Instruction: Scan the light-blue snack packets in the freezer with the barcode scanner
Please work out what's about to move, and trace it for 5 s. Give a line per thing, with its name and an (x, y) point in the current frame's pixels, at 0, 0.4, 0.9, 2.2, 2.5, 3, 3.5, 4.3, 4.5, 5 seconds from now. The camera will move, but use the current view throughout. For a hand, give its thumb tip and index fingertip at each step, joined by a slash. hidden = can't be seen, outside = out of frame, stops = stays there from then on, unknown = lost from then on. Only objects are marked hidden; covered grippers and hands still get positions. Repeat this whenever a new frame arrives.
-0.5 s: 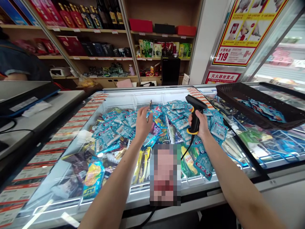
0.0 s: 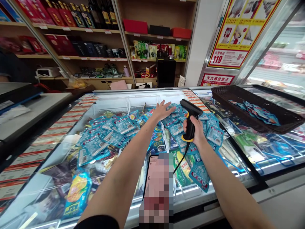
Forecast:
black and yellow barcode scanner: (192, 114) (190, 116) (187, 118) (173, 130) (174, 126) (166, 127) (166, 130) (168, 132) (171, 132) (178, 126)
light-blue snack packet: hidden (162, 122) (151, 124) (137, 118) (138, 118) (138, 118) (137, 119) (138, 118) (137, 121) (131, 128)
left hand: (175, 108)/(171, 103) (171, 120)/(165, 113) (154, 123)/(148, 121) (137, 123)/(133, 121) (138, 123)/(133, 122) (138, 124)/(133, 122) (138, 124)/(132, 123) (137, 123)/(132, 121) (136, 124)/(132, 121) (139, 124)/(137, 118)
right hand: (191, 116)/(186, 117) (190, 117)/(184, 117) (186, 119)/(182, 120) (170, 138)/(171, 137) (171, 133)/(170, 132) (163, 131)/(165, 132) (162, 135)/(164, 135) (165, 138)/(167, 139) (168, 138)/(170, 140) (175, 128)/(175, 130)

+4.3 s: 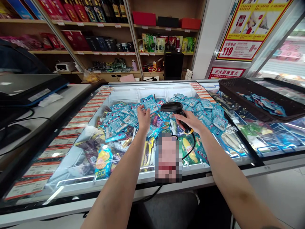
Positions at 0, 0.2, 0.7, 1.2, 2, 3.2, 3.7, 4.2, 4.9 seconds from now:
black and yellow barcode scanner: (177, 112) (179, 112) (186, 109) (188, 107) (186, 108) (178, 112) (178, 112) (185, 108) (188, 108)
light-blue snack packet: (150, 104) (150, 105) (145, 110) hidden hidden hidden hidden hidden hidden
light-blue snack packet: hidden hidden hidden (164, 106) (150, 107) (151, 105) (151, 104) (140, 111) hidden
left hand: (150, 107)/(146, 106) (149, 108)/(146, 106) (152, 108)/(150, 103) (168, 106)/(163, 101) (149, 109)/(143, 103) (151, 110)/(145, 107) (151, 110)/(145, 107) (147, 111)/(136, 103) (157, 113)/(159, 108)
right hand: (175, 116)/(176, 119) (177, 116)/(179, 120) (183, 110)/(183, 113) (184, 107)/(183, 111) (183, 109)/(182, 112) (176, 116)/(177, 119) (176, 116)/(177, 120) (181, 109)/(183, 113) (184, 108)/(186, 113)

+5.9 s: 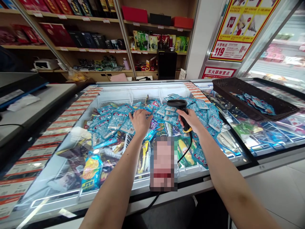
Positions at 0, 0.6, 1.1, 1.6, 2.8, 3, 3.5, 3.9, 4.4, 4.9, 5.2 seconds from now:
black and yellow barcode scanner: (182, 110) (181, 110) (178, 111) (176, 115) (184, 108) (183, 108) (182, 109) (182, 109) (182, 109) (180, 109) (177, 110)
light-blue snack packet: (145, 114) (142, 107) (141, 107) (144, 109) (129, 113) (129, 116) (129, 116) (129, 116) (129, 116) hidden hidden
light-blue snack packet: hidden hidden hidden hidden hidden hidden (156, 113) (154, 110) (150, 109) (138, 105) (141, 105)
left hand: (151, 115)/(151, 115) (134, 108)/(133, 108) (132, 107)/(131, 107) (134, 107)/(133, 107) (136, 108)/(128, 100) (159, 113)/(152, 106) (157, 117)/(153, 107) (154, 115)/(150, 107) (149, 111)/(145, 107) (143, 109)/(139, 109) (146, 110)/(140, 114)
right hand: (177, 110)/(181, 117) (178, 110)/(180, 115) (175, 115)/(175, 118) (173, 120)/(178, 125) (181, 108)/(182, 113) (180, 108)/(181, 113) (180, 108)/(180, 113) (179, 109)/(180, 113) (179, 109)/(181, 115) (177, 110)/(177, 113) (175, 114)/(176, 118)

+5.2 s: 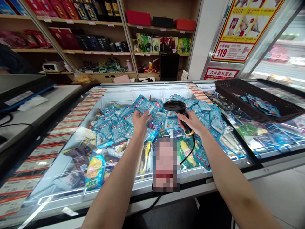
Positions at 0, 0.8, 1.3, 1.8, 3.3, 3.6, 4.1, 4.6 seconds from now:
black and yellow barcode scanner: (180, 111) (177, 114) (179, 113) (182, 110) (175, 119) stops
light-blue snack packet: (144, 106) (146, 107) (142, 105) (126, 117) hidden hidden hidden hidden
left hand: (149, 111)/(143, 114) (150, 111)/(145, 115) (147, 108)/(140, 113) (141, 113)/(134, 109) (144, 113)/(141, 106) stops
right hand: (178, 115)/(179, 119) (175, 118)/(177, 122) (177, 115)/(179, 118) (181, 111)/(180, 113) (175, 124)/(179, 128) stops

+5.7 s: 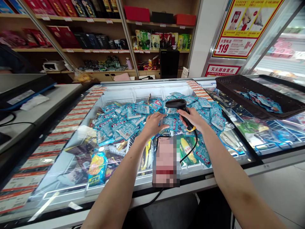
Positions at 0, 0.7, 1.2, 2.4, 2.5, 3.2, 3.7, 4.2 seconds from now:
black and yellow barcode scanner: (182, 109) (180, 109) (177, 113) (176, 114) (179, 111) (190, 106) stops
light-blue snack packet: (162, 122) (151, 110) (150, 109) hidden hidden (141, 108) stops
left hand: (169, 126)/(167, 116) (153, 110)/(146, 111) (151, 110)/(145, 110) unknown
right hand: (179, 111)/(179, 114) (178, 112)/(178, 115) (175, 117)/(178, 120) (175, 117)/(177, 120) (177, 114)/(177, 117) (186, 103)/(187, 108) stops

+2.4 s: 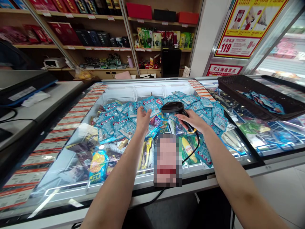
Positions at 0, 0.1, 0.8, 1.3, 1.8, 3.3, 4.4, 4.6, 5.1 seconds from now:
black and yellow barcode scanner: (179, 113) (181, 110) (192, 105) (192, 104) (191, 105) (179, 111) (183, 107) (186, 106) (191, 105)
light-blue snack packet: hidden hidden hidden (164, 116) (160, 115) (145, 102) (144, 101) (141, 104) (141, 110)
right hand: (178, 116)/(179, 120) (179, 113)/(179, 116) (189, 102)/(189, 107) (188, 102)/(189, 107) (187, 103)/(188, 108) (178, 115)/(180, 119) (181, 111)/(180, 114) (184, 107)/(183, 111) (188, 103)/(187, 108)

